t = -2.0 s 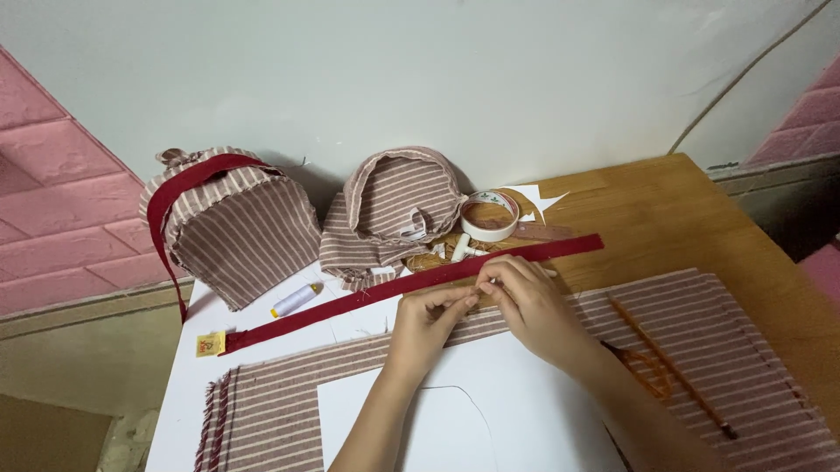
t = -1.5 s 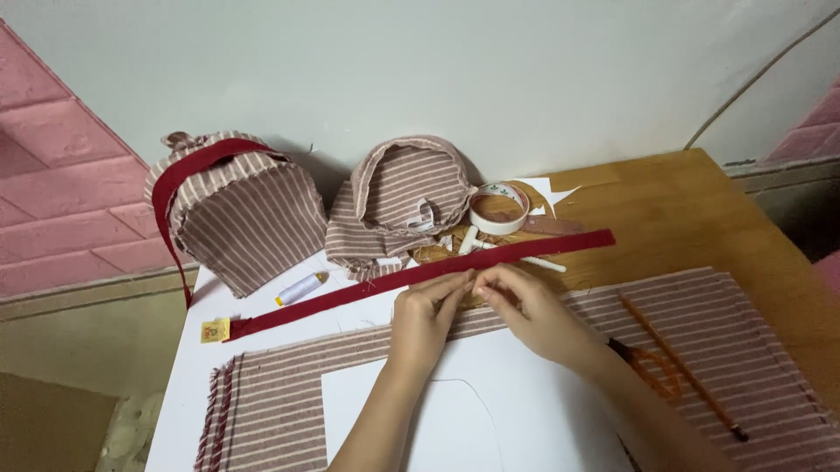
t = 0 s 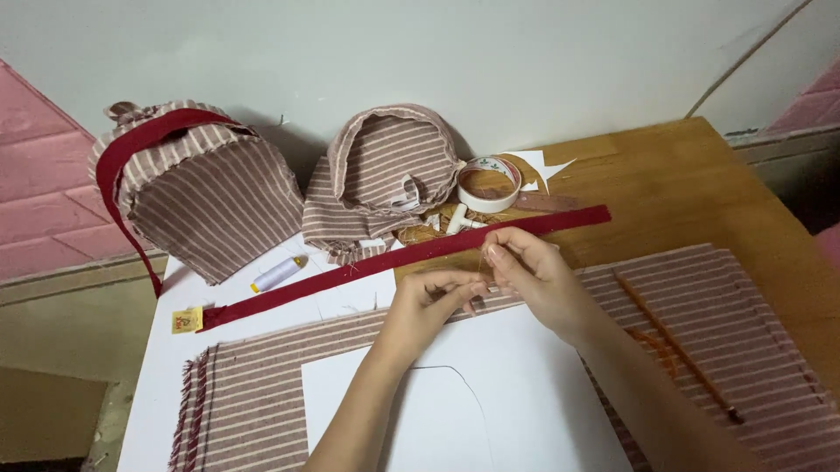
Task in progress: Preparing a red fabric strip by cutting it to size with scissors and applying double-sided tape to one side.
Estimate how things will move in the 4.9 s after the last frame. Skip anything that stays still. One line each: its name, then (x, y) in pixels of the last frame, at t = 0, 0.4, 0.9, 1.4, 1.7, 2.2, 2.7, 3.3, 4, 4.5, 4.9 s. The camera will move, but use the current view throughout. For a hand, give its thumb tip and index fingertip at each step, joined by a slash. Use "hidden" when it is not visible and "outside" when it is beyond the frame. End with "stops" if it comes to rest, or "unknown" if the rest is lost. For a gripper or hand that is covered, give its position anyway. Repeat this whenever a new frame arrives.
sewing needle with pale thread: (483, 266) (479, 273) (460, 260) (440, 268) (442, 263) (442, 256) stops
left hand: (488, 291)/(494, 280) (485, 292)/(486, 275) (435, 267)/(469, 250) (422, 267)/(447, 257) (424, 251)/(448, 249) (437, 254)/(452, 245) (445, 259)/(457, 232) (439, 261)/(449, 237) (446, 268)/(447, 237) (450, 270)/(452, 245) (445, 266)/(453, 243)
right hand: (495, 247)/(480, 251) (487, 261)/(474, 251) (464, 275)/(452, 271) (453, 285)/(444, 281) (458, 278)/(453, 273) (454, 270)/(444, 267) stops

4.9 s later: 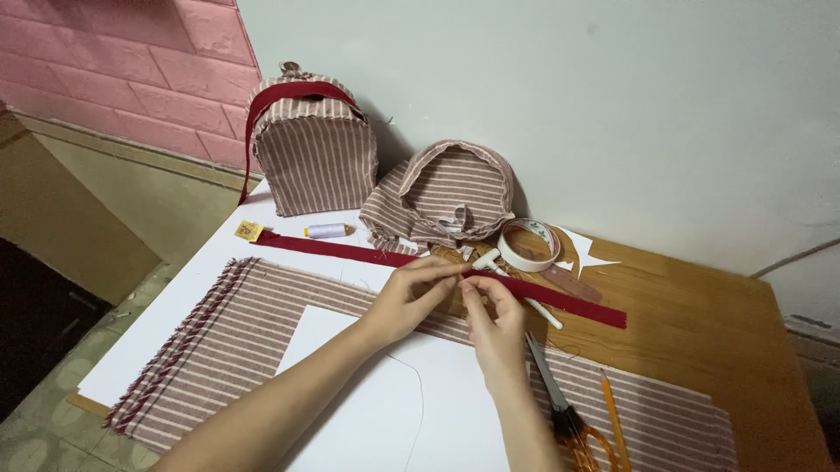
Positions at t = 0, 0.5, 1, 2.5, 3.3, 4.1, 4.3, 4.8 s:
left hand: (454, 282)/(469, 267) (454, 279)/(467, 265) (454, 284)/(467, 264) (438, 271)/(463, 260) (453, 270)/(473, 270) (447, 265)/(470, 266) (448, 267)/(470, 268) (454, 272)/(471, 268)
right hand: (463, 287)/(459, 286) (464, 290)/(459, 285) (463, 294)/(458, 289) (517, 287)/(516, 279) (471, 288)/(470, 281) (452, 289)/(457, 281) stops

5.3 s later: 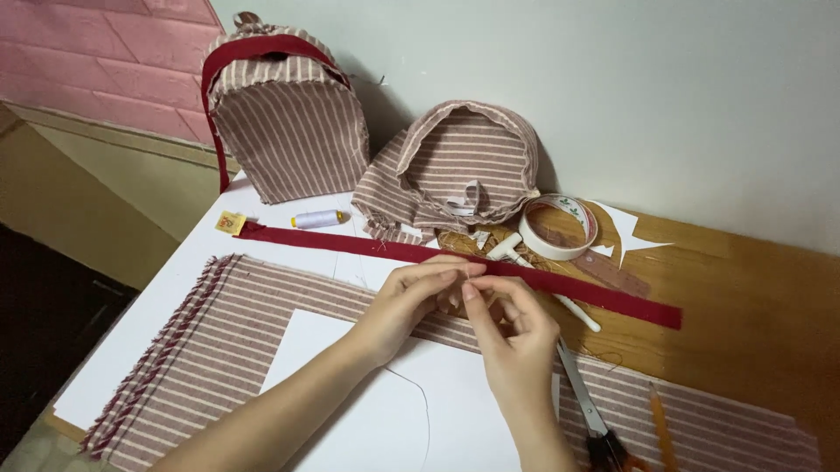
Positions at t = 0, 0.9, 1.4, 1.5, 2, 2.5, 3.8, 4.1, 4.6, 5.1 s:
sewing needle with pale thread: (463, 277) (470, 277) (472, 276) (472, 277) (477, 273) (474, 276) (483, 287) (490, 285) (497, 287) (504, 281)
left hand: (457, 273)/(484, 270) (457, 279)/(471, 265) (458, 288)/(473, 265) (461, 290)/(476, 267) (447, 296)/(476, 267) (447, 298)/(478, 268) (459, 318)/(482, 286) (463, 322)/(488, 280) (464, 338)/(495, 286) (484, 343)/(503, 280)
right hand: (466, 296)/(467, 285) (476, 292)/(482, 273) (480, 284)/(479, 278) (478, 285)/(478, 278) (486, 285)/(470, 289) (477, 289)/(471, 283) (490, 297)/(488, 293) (497, 294)/(497, 294) (507, 293)/(508, 294) (511, 290)/(511, 295)

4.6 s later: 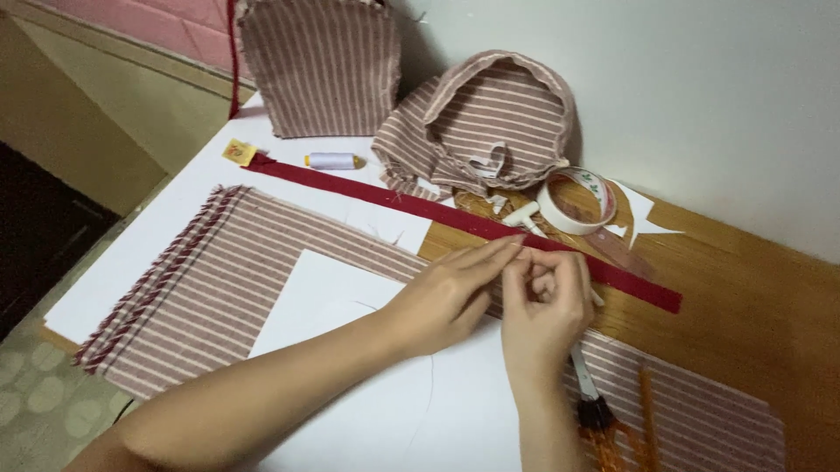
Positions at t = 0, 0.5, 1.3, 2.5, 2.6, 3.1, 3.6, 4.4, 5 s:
sewing needle with pale thread: (522, 248) (532, 242) (533, 240) (505, 231) (505, 232) (504, 232) (499, 242) (506, 241) (492, 229)
left hand: (483, 294)/(522, 246) (504, 301)/(533, 241) (497, 289)/(533, 244) (488, 236)/(502, 222) (490, 237)/(503, 224) (491, 241)/(502, 224) (492, 252)/(507, 234) (487, 248)/(514, 229) (481, 229)/(490, 252)
right hand: (530, 256)/(532, 256) (537, 253)/(536, 257) (536, 251)/(534, 253) (512, 248)/(513, 232) (515, 246)/(517, 231) (513, 247)/(511, 227) (507, 250)/(509, 227) (526, 246)/(523, 235) (507, 252)/(507, 218)

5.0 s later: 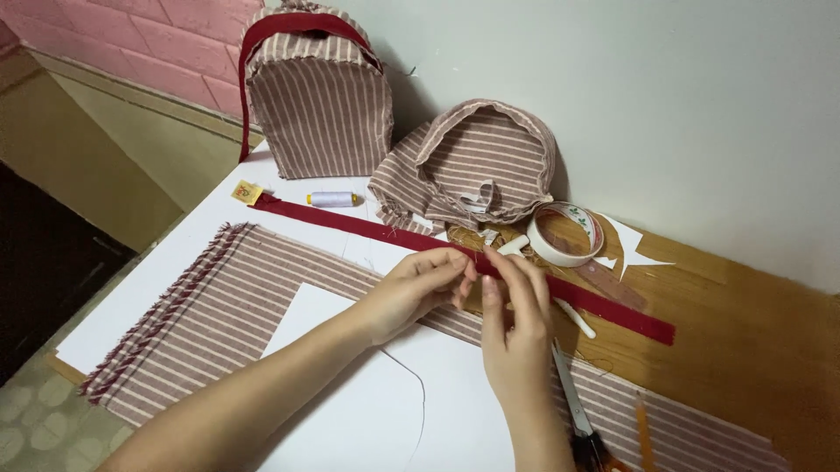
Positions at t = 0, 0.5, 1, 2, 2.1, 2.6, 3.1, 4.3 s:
sewing needle with pale thread: (474, 264) (474, 272) (475, 278) (471, 256) (471, 264) (468, 268) (491, 271) (479, 270)
left hand: (463, 263)/(472, 285) (467, 270)/(468, 291) (468, 265)/(475, 290) (454, 251)/(456, 278) (463, 260)/(460, 287) (464, 261)/(464, 287) (474, 277)/(482, 286) (472, 274)/(489, 281)
right hand: (488, 285)/(489, 252) (481, 289)/(478, 270) (490, 286)/(489, 283) (485, 288)/(490, 268) (476, 286)/(505, 246) (480, 289)/(475, 270) (520, 279)/(520, 265) (482, 281)/(485, 264)

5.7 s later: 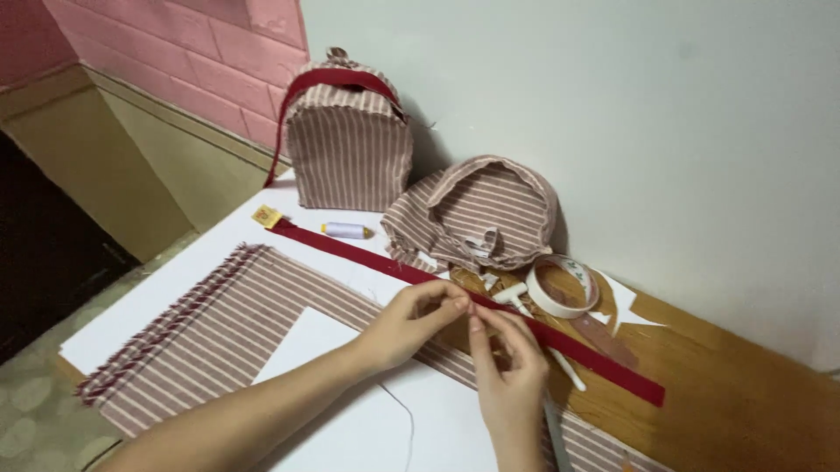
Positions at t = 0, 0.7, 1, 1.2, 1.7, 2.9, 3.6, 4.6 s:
right hand: (472, 326)/(470, 307) (480, 327)/(477, 317) (480, 325)/(474, 319) (480, 326)/(472, 319) (483, 326)/(474, 324) (498, 325)/(496, 316) (491, 324)/(488, 317) (475, 328)/(479, 317)

